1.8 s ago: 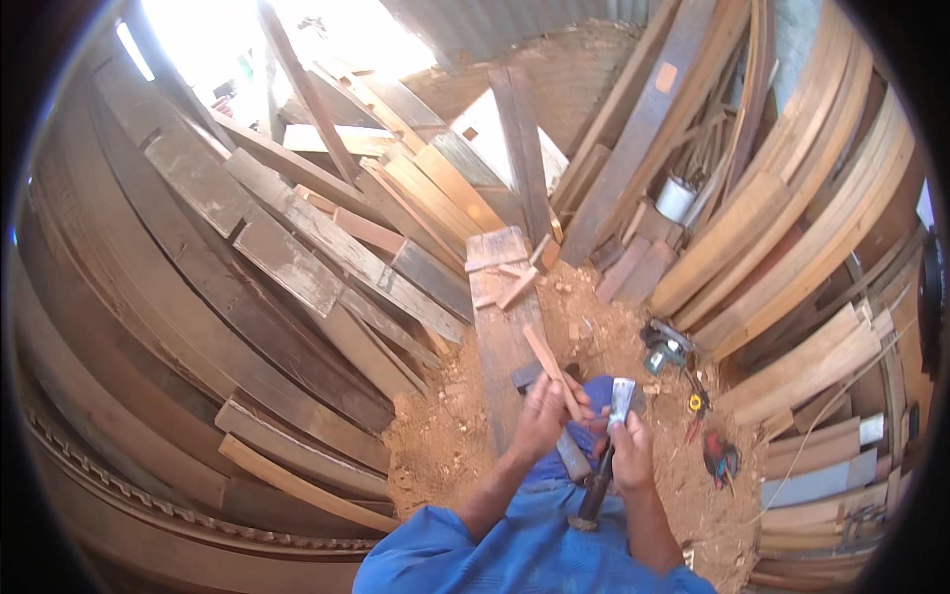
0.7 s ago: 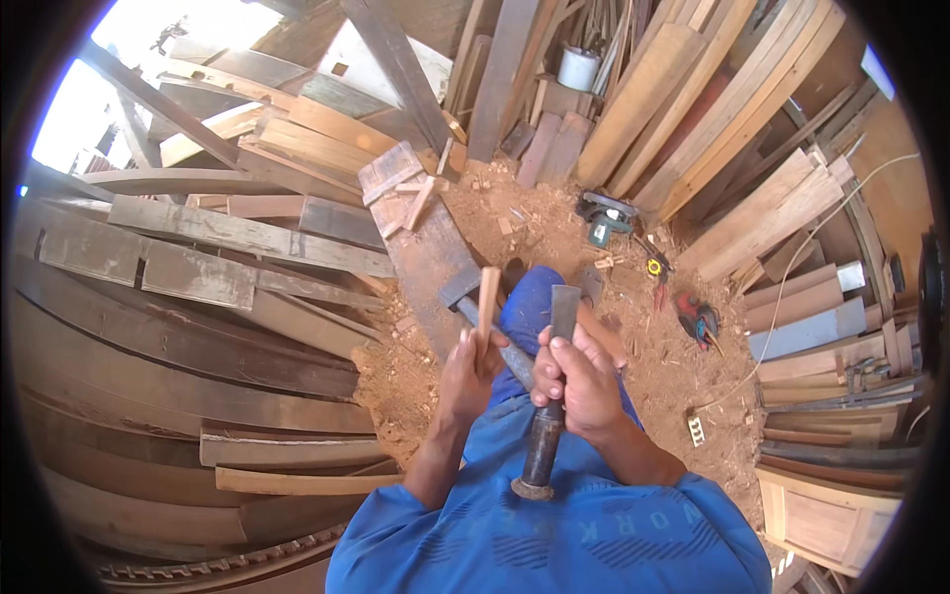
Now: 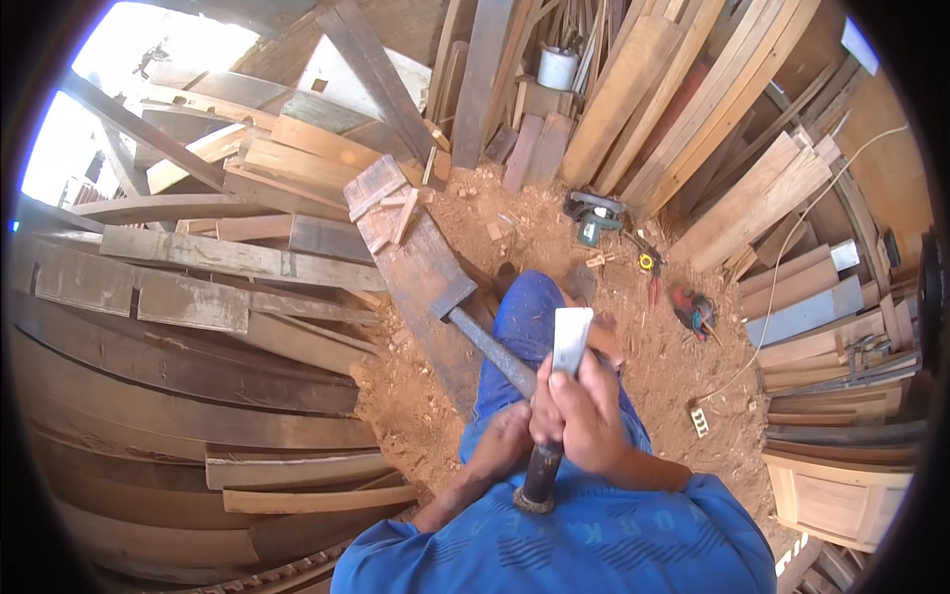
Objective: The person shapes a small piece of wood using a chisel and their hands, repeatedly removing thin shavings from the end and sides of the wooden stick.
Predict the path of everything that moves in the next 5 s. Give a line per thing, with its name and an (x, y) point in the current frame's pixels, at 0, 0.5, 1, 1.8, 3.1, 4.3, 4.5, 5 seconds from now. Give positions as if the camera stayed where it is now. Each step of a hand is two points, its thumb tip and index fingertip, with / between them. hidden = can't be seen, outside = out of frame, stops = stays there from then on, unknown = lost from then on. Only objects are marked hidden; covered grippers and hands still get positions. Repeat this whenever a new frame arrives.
small wooden stick: (496, 298) (511, 283) (498, 358) (511, 353) hidden (473, 331) (503, 280) (499, 376)
chisel with dark handle: (554, 413) (516, 417) (554, 399) (575, 376) (525, 406) (556, 386) (509, 405) (594, 387)
left hand: (522, 400)/(533, 412) (488, 317)/(506, 334) (500, 386)/(506, 394) (502, 387)/(501, 388) (502, 355)/(520, 355) (468, 358)/(490, 369) (479, 311)/(495, 321) (489, 394)/(502, 404)
right hand: (557, 367)/(543, 370) (503, 369)/(493, 376) (555, 351)/(544, 358) (573, 330)/(564, 334) (516, 373)/(505, 378) (559, 329)/(547, 338) (504, 349)/(493, 355) (604, 338)/(590, 337)

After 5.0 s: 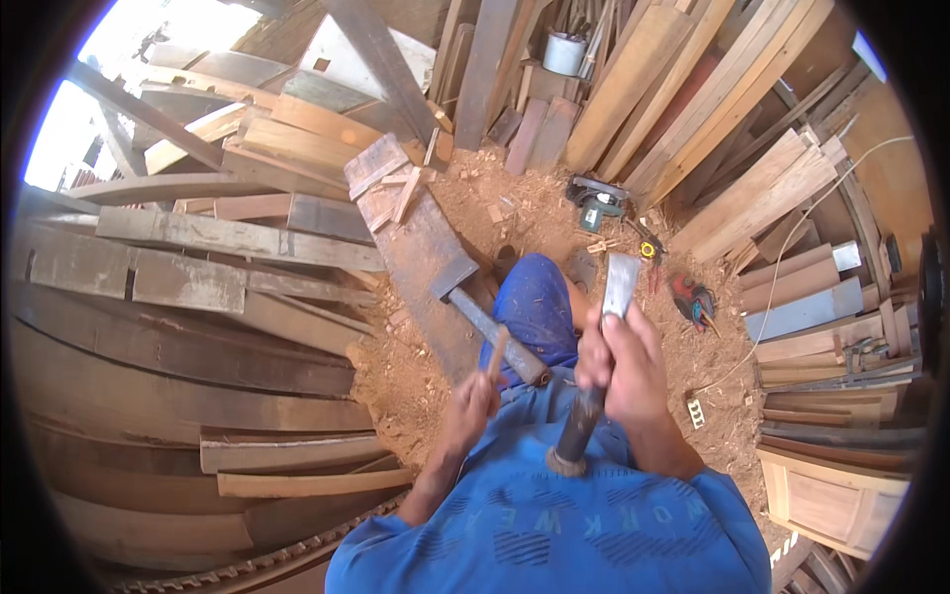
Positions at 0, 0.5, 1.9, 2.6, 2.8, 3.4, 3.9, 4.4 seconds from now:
small wooden stick: (497, 359) (506, 258) (510, 381) (486, 350) (480, 341) (500, 273) (461, 296) (498, 283)
chisel with dark handle: (595, 371) (508, 396) (618, 379) (530, 394) (562, 380) (512, 404) (537, 377) (515, 398)
left hand: (487, 379)/(501, 388) (484, 285)/(506, 302) (502, 392)/(507, 400) (500, 356)/(512, 369) (472, 364)/(489, 381) (479, 306)/(496, 320) (449, 320)/(478, 333) (479, 315)/(495, 320)
right hand: (607, 320)/(591, 320) (499, 346)/(486, 347) (627, 330)/(612, 336) (528, 351)/(518, 360) (566, 328)/(550, 338) (500, 356)/(489, 364) (540, 319)/(522, 326) (505, 348)/(493, 359)

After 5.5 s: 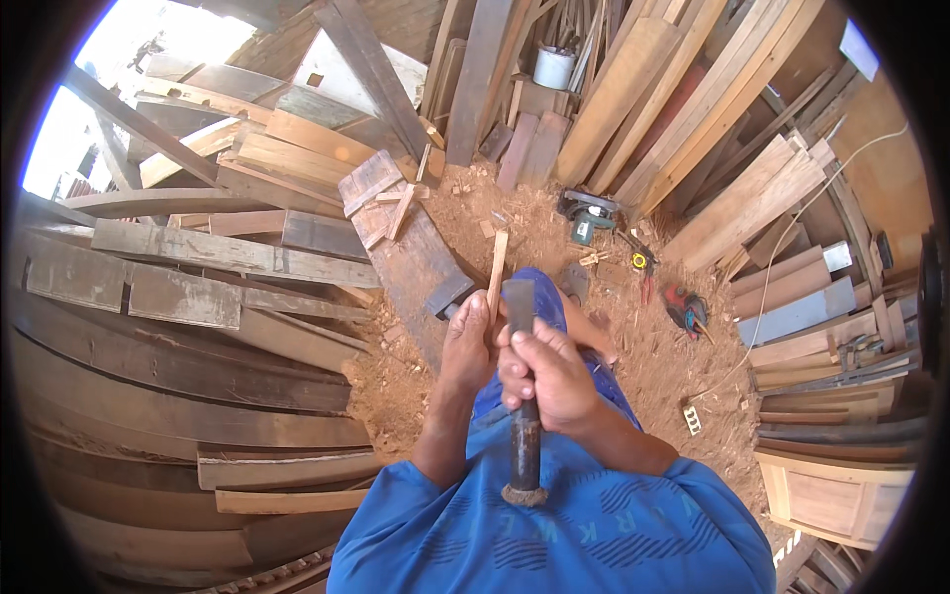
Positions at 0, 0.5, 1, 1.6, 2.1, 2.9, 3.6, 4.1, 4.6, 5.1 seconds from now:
small wooden stick: (496, 275) (505, 295) (503, 358) (510, 400) (543, 336) (515, 268) (524, 369) (507, 279) (486, 345) (504, 285)
chisel with dark handle: (522, 391) (520, 413) (543, 398) (602, 402) (586, 339) (513, 408) (556, 401) (515, 418) (549, 399) (511, 416)
left hand: (477, 296)/(501, 310) (484, 326)/(506, 341) (489, 383)/(506, 403) (497, 411)/(502, 420) (524, 355)/(532, 362) (485, 292)/(507, 313) (512, 390)/(524, 402) (478, 307)/(497, 329) (476, 370)/(494, 388) (476, 314)/(502, 328)
right hand: (519, 334)/(506, 342) (509, 366)/(499, 376) (548, 347)/(535, 354) (606, 351)/(593, 359) (563, 305)/(562, 303) (505, 352)/(492, 361) (565, 352)/(548, 365) (499, 364)/(490, 375) (552, 346)/(539, 355) (497, 364)/(487, 372)

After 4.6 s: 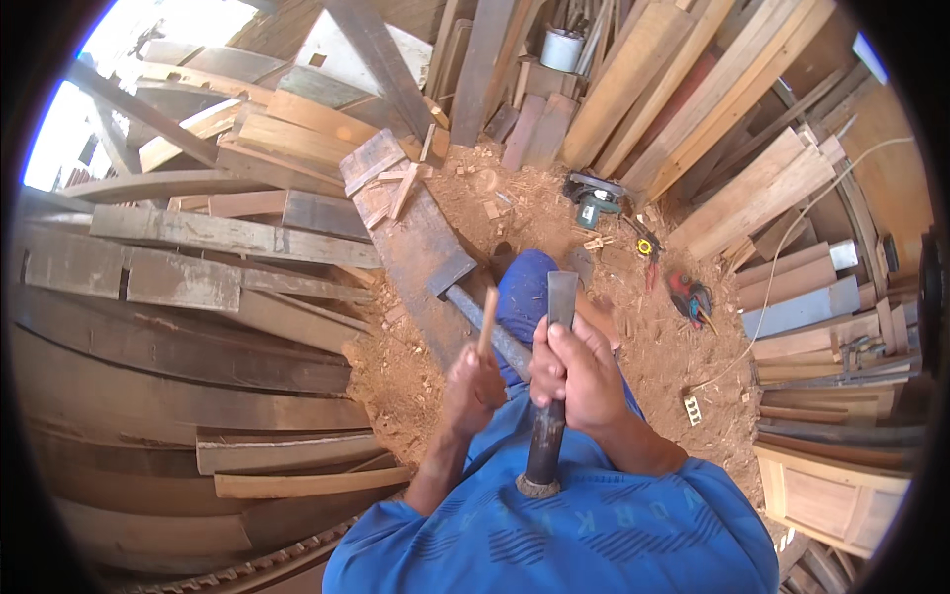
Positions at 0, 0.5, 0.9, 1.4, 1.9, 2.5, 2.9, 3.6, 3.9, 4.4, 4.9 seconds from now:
small wooden stick: (487, 327) (506, 265) (511, 318) (481, 277) (492, 266) (482, 311) (506, 288) (461, 300) (487, 262) (497, 271) (504, 294)
chisel with dark handle: (551, 385) (511, 401) (531, 396) (552, 361) (504, 405) (546, 386) (525, 400) (572, 358) (545, 367) (514, 403) (526, 400)
left hand: (476, 353)/(495, 371) (477, 295)/(503, 310) (501, 350)/(513, 361) (460, 298)/(491, 312) (468, 292)/(490, 316) (467, 338)/(489, 360) (487, 328)/(504, 336) (443, 327)/(471, 341) (467, 282)/(492, 296) (473, 300)/(491, 316) (496, 337)/(510, 352)
right hand: (555, 330)/(541, 339) (498, 347)/(488, 355) (533, 345)/(524, 354) (564, 297)/(547, 286) (488, 354)/(478, 363) (548, 329)/(536, 341) (519, 344)/(508, 357) (588, 300)/(573, 308) (547, 303)/(534, 311) (500, 355)/(490, 363) (529, 346)/(518, 356)

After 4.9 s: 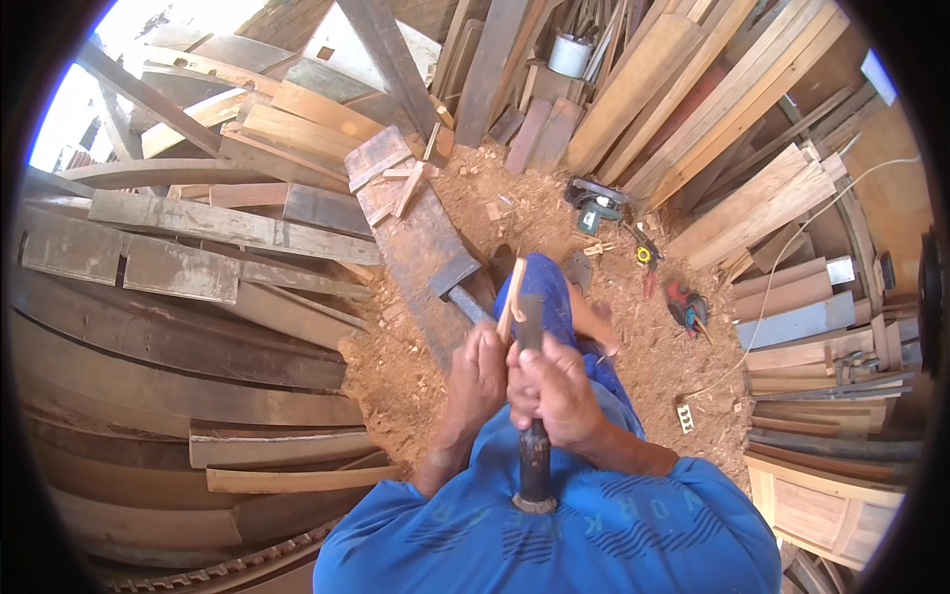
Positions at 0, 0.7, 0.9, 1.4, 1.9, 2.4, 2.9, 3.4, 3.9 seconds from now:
small wooden stick: (511, 297) (528, 289) (531, 379) (550, 320) (560, 313) (542, 303) (508, 360) (528, 271) (530, 268)
chisel with dark handle: (531, 404) (531, 404) (602, 397) (601, 337) (599, 333) (554, 399) (644, 374) (529, 401) (529, 404)
left hand: (501, 340)/(513, 356) (500, 331)/(510, 341) (497, 382)/(500, 393) (526, 340)/(523, 341) (533, 331)/(549, 354) (523, 332)/(530, 333) (496, 380)/(496, 389) (505, 295)/(525, 305) (501, 296)/(518, 311)
right hand: (537, 351)/(525, 360) (527, 350)/(514, 358) (604, 343)/(591, 353) (577, 303)/(579, 299) (599, 291)/(586, 291) (556, 349)/(540, 358) (671, 322)/(653, 326) (524, 345)/(510, 352) (521, 350)/(508, 360)

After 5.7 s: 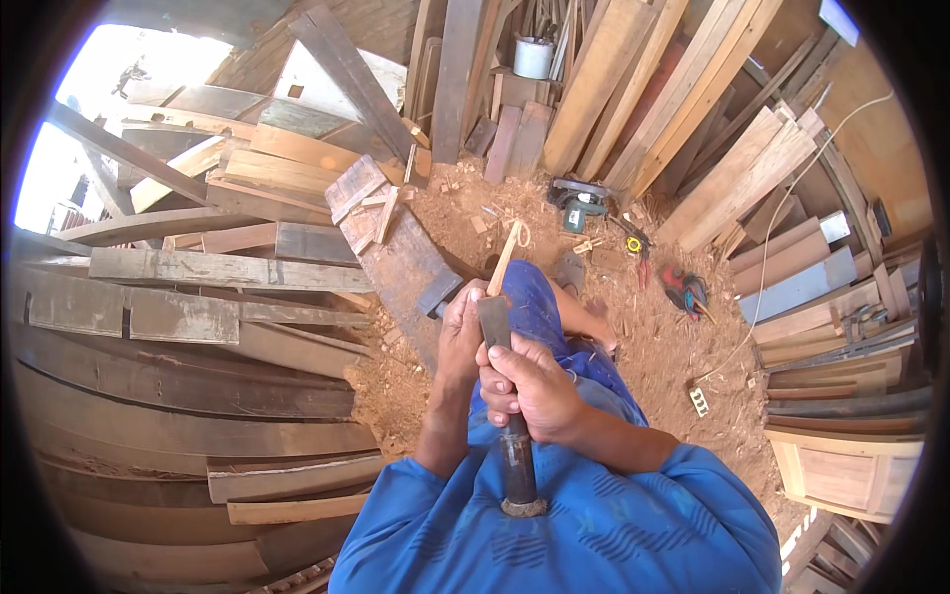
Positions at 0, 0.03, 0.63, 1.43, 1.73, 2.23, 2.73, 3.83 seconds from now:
small wooden stick: (503, 261) (505, 262) (525, 298) (549, 344) (476, 330) (481, 305) (496, 339) (492, 287)
chisel with dark handle: (509, 404) (509, 404) (532, 396) (590, 351) (578, 352) (496, 412) (521, 403) (544, 382)
left hand: (472, 289)/(499, 304) (474, 292)/(497, 305) (503, 358)/(513, 366) (527, 365)/(524, 374) (468, 357)/(484, 367) (467, 337)/(482, 335) (489, 358)/(496, 351) (473, 312)/(500, 328)
right hand: (495, 349)/(486, 360) (495, 351)/(486, 363) (531, 351)/(518, 362) (574, 311)/(573, 312) (585, 291)/(576, 286) (487, 360)/(474, 363) (523, 353)/(510, 361) (555, 319)/(540, 323)

